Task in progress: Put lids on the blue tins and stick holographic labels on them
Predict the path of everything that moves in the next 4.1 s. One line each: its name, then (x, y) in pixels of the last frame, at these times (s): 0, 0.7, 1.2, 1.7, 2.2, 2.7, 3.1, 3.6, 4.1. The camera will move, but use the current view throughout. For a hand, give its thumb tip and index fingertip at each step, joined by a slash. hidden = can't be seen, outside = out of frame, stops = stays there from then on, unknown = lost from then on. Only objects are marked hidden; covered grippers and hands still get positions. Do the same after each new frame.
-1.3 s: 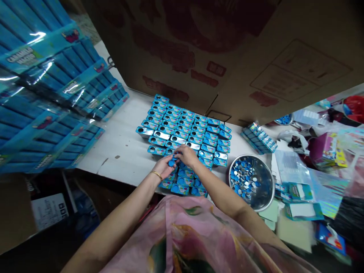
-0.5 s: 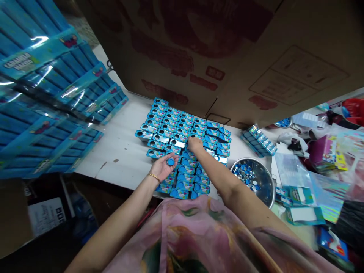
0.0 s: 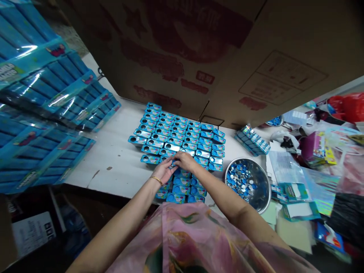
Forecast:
handful of blue lids: hidden hidden hidden hidden hidden hidden (242, 181) (182, 159) (174, 146)
left hand: (173, 162)/(174, 156) (164, 157)/(169, 155) (168, 148)/(178, 150) (164, 157)/(168, 154) (168, 162)/(171, 160) (176, 164)/(179, 162) (182, 165)/(185, 164) (181, 152)/(183, 151) (174, 143)/(176, 139)
right hand: (173, 163)/(171, 162) (186, 145)/(186, 138) (176, 159)/(172, 155) (190, 138)/(189, 133) (207, 144)/(208, 139) (226, 179)/(233, 176) (237, 176)/(237, 176) (185, 156)/(180, 152) (178, 142)/(174, 139)

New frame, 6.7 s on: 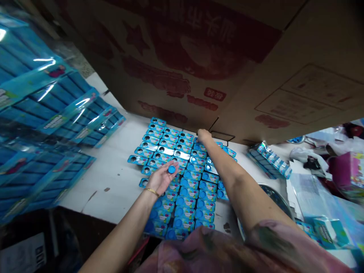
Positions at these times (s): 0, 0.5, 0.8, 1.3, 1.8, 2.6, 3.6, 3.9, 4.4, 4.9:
handful of blue lids: (171, 170) (173, 166) (169, 160) hidden hidden hidden hidden hidden hidden hidden
handful of blue lids: hidden hidden hidden hidden hidden hidden hidden hidden (260, 212) (182, 196)
left hand: (170, 167)/(173, 162) (171, 162)/(171, 159) (167, 158)/(167, 157) (170, 163)/(170, 158) (177, 164)/(176, 158) (150, 206)/(150, 198) (161, 208)/(163, 200) (171, 210)/(173, 203) (191, 205)/(196, 203) (181, 183)/(186, 186)

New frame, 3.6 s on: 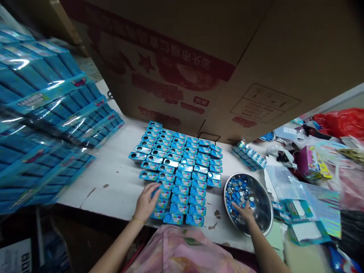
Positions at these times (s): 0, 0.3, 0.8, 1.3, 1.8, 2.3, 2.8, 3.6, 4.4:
handful of blue lids: hidden hidden (240, 190) (177, 181) (174, 178) (164, 176) (162, 173) (163, 174) (148, 180)
left hand: (160, 190)/(161, 186) (168, 190)/(170, 186) (185, 185)/(189, 185) (176, 171)/(181, 172) (175, 169)/(177, 170) (166, 166)/(169, 166) (163, 166)/(166, 164) (163, 166)/(165, 165) (149, 166)/(150, 170)
right hand: (234, 200)/(247, 199) (226, 196)/(231, 191) (233, 186)/(232, 182) (181, 179)/(176, 175) (176, 169)/(173, 169) (188, 148)/(187, 146) unknown

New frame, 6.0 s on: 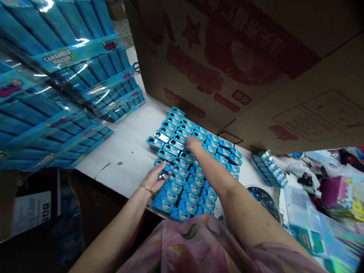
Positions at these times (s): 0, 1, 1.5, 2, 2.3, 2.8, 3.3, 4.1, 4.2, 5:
handful of blue lids: (164, 174) (160, 173) (168, 180) (156, 182) (157, 184) (162, 191) (150, 189) (153, 192) (151, 197) (131, 194)
left hand: (167, 162)/(168, 164) (162, 166)/(165, 164) (170, 167)/(168, 168) (156, 172)/(159, 172) (160, 177)/(163, 172) (166, 180)/(167, 177) (152, 183)/(154, 179) (158, 185)/(159, 178) (157, 188)/(159, 181) (133, 187)/(136, 181)
right hand: (188, 149)/(187, 143) (183, 155)/(182, 148) (170, 168)/(168, 167) (177, 160)/(177, 151) (171, 167)/(170, 161) (169, 176)/(170, 175) (174, 171)/(174, 167) (157, 190)/(150, 185) (156, 192)/(149, 188) (158, 161)/(159, 153)

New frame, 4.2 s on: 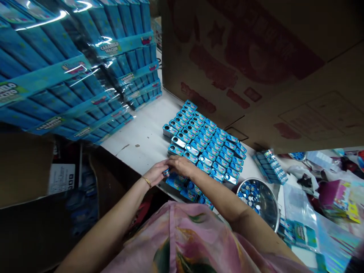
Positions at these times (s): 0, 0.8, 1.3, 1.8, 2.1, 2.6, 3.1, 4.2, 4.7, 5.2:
handful of blue lids: (167, 172) (150, 168) (162, 163) (166, 158) (156, 159) (152, 163) (152, 162) hidden hidden hidden
left hand: (172, 165)/(173, 160) (152, 162)/(154, 158) (164, 152)/(166, 155) (170, 152)/(169, 150) (157, 155)/(158, 151) (152, 157)/(152, 152) (151, 156)/(152, 153) (157, 135)/(163, 135) (158, 136)/(164, 139) (136, 166)/(138, 162)
right hand: (170, 169)/(164, 165) (171, 145)/(172, 139) (163, 160)/(160, 160) (170, 152)/(171, 155) (178, 140)/(176, 138) (175, 139)/(176, 132) (168, 127)/(163, 126) (163, 143)/(159, 142) (175, 141)/(170, 140) (177, 134)/(178, 128)

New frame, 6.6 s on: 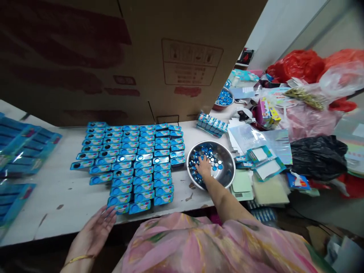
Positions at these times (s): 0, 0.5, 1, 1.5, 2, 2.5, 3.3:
handful of blue lids: hidden (205, 160) (77, 194) (78, 176) (65, 182) (66, 183) (76, 165)
left hand: (103, 214)/(106, 207) (132, 183)/(139, 180) (79, 181)/(87, 180) (78, 166)/(85, 165) (69, 172)/(78, 167) (69, 174)/(76, 170) (78, 155)/(83, 155)
right hand: (196, 163)/(198, 157) (198, 158)/(198, 157) (63, 209)/(62, 196) (84, 164)/(87, 159) (115, 133)/(114, 129) (122, 132)/(123, 131) (87, 152)/(88, 150)

